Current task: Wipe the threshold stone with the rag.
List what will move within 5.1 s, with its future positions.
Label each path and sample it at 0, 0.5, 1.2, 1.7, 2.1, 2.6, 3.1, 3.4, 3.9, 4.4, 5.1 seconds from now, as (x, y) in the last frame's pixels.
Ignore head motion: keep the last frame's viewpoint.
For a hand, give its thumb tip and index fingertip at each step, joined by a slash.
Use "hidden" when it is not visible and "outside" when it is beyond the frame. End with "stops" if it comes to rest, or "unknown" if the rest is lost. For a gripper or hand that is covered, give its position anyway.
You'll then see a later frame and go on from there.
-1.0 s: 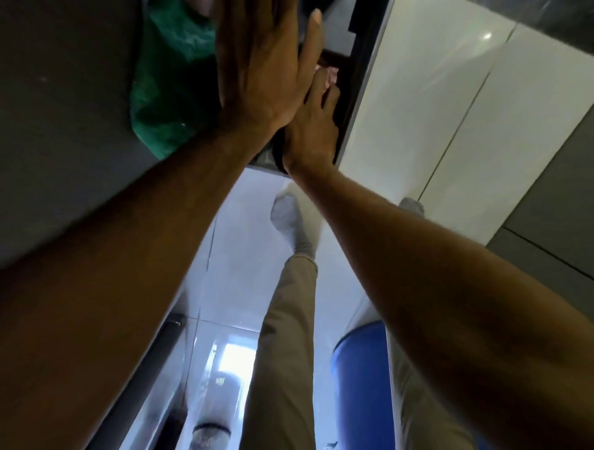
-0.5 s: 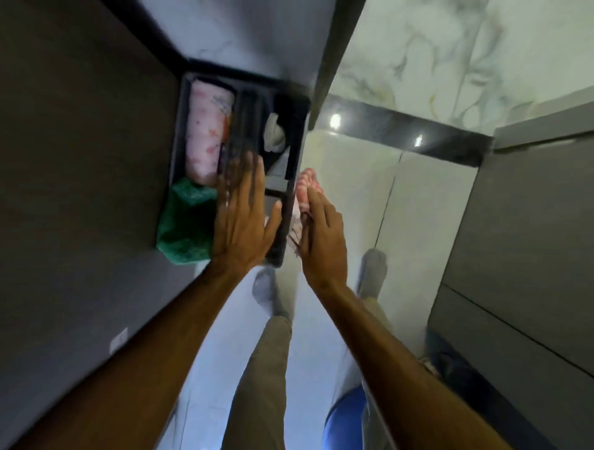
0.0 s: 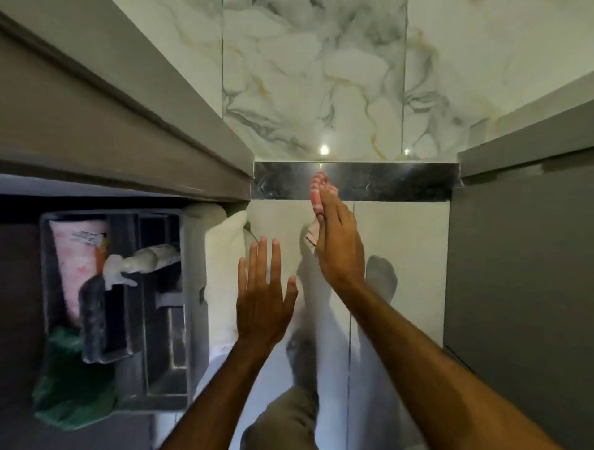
pink and white checkered rag: (320, 195) (316, 177) (280, 167) (285, 163) (315, 173) (364, 186) (393, 191) (373, 188) (397, 181) (402, 182) (389, 202)
left hand: (296, 270)/(276, 243) (299, 234)/(291, 216) (282, 231)/(269, 217) (284, 231)/(271, 217) (291, 232)/(277, 216) (314, 234)/(307, 214) (329, 228)/(324, 207) (339, 227)/(336, 205) stops
right hand: (329, 200)/(330, 184) (305, 191)/(310, 171) (272, 183)/(271, 162) (278, 177)/(278, 156) (307, 188)/(308, 168) (353, 197)/(362, 179) (381, 200)/(395, 186) (366, 202)/(370, 183) (388, 191)/(396, 173) (393, 191)/(404, 173) (376, 211)/(389, 194)

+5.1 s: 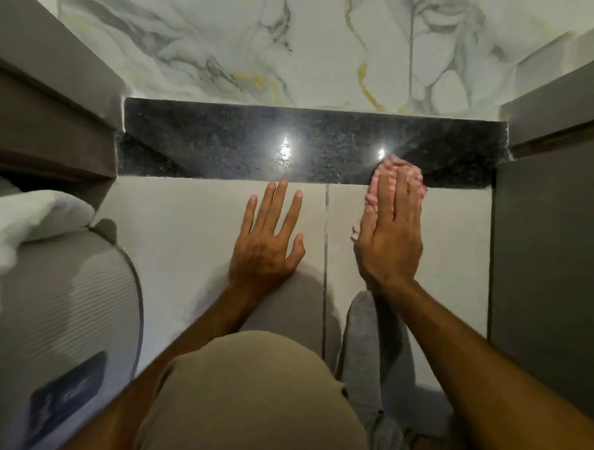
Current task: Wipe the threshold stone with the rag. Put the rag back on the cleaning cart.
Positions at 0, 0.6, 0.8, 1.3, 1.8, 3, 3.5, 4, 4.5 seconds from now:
pink and white checkered rag: (396, 183) (340, 152) (245, 125) (181, 122) (143, 148) (186, 166) (204, 161) (214, 218) hidden
left hand: (297, 230)/(292, 190) (230, 242)/(206, 208) (216, 238)/(189, 208) (192, 252)/(156, 226) (182, 255)/(146, 231) (192, 256)/(158, 228) (193, 257)/(157, 229) (179, 245)/(156, 220) unknown
right hand: (371, 201)/(398, 167) (317, 171)/(343, 136) (228, 155)/(237, 110) (168, 154)/(166, 105) (137, 184)/(127, 139) (182, 202)/(167, 159) (201, 200)/(189, 157) (205, 254)/(202, 207) unknown

